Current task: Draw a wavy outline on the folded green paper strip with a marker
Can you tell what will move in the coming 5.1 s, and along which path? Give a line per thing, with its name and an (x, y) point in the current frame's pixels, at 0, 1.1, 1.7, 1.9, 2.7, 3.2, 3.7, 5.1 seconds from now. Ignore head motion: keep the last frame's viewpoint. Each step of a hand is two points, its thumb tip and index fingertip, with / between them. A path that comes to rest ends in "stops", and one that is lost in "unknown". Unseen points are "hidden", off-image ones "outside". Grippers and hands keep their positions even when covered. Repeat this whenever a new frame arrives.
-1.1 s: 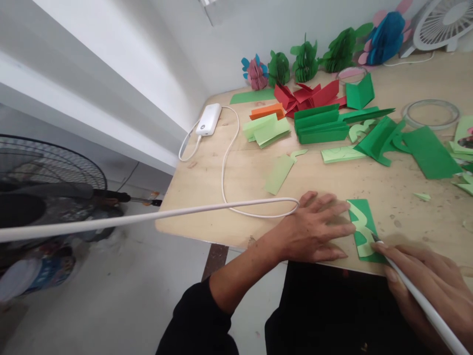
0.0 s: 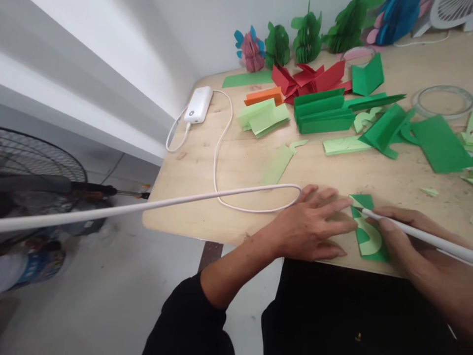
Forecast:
white marker pen: (420, 235) (419, 245) (420, 250) (420, 252) (422, 255) (422, 255) (417, 237) (412, 234)
right hand: (381, 223)/(373, 214) (380, 228)/(371, 217) (380, 234)/(370, 220) (380, 238)/(371, 221) (384, 240)/(377, 226) (386, 237)/(379, 227) (389, 229)/(382, 224) (380, 226)/(375, 225)

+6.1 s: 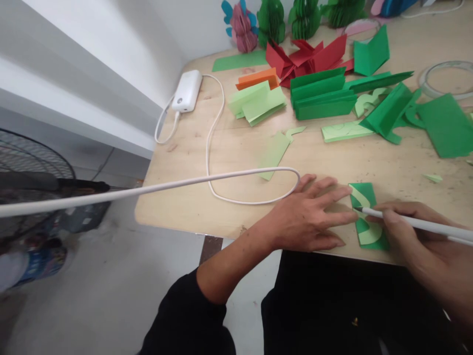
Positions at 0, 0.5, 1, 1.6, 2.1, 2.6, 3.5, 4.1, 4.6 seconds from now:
white marker pen: (415, 223) (417, 224) (422, 223) (418, 219) (423, 220) (433, 261) (435, 275) (425, 256) (424, 257)
left hand: (341, 240)/(352, 217) (341, 241)/(353, 218) (341, 240)/(353, 218) (343, 241)/(353, 219) (342, 241)/(354, 219) (342, 241)/(355, 218) (348, 269)/(358, 238) (344, 266)/(357, 238) (346, 264)/(358, 237)
right hand: (383, 213)/(375, 214) (385, 213)/(380, 215) (390, 213)/(388, 214) (384, 209)/(376, 203) (383, 210)/(377, 203) (393, 240)/(381, 229) (386, 246)/(380, 236) (385, 239)/(375, 229) (382, 239)/(372, 227)

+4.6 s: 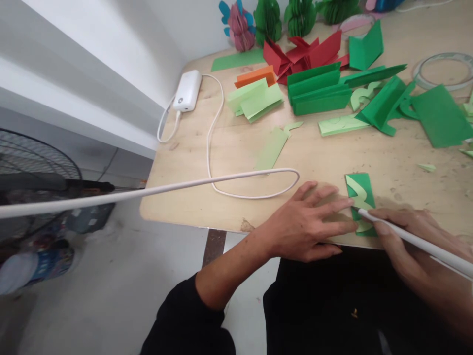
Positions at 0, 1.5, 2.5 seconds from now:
white marker pen: (416, 241) (427, 254) (426, 252)
right hand: (377, 226)/(367, 215) (388, 234)/(383, 230) (390, 236)/(377, 214)

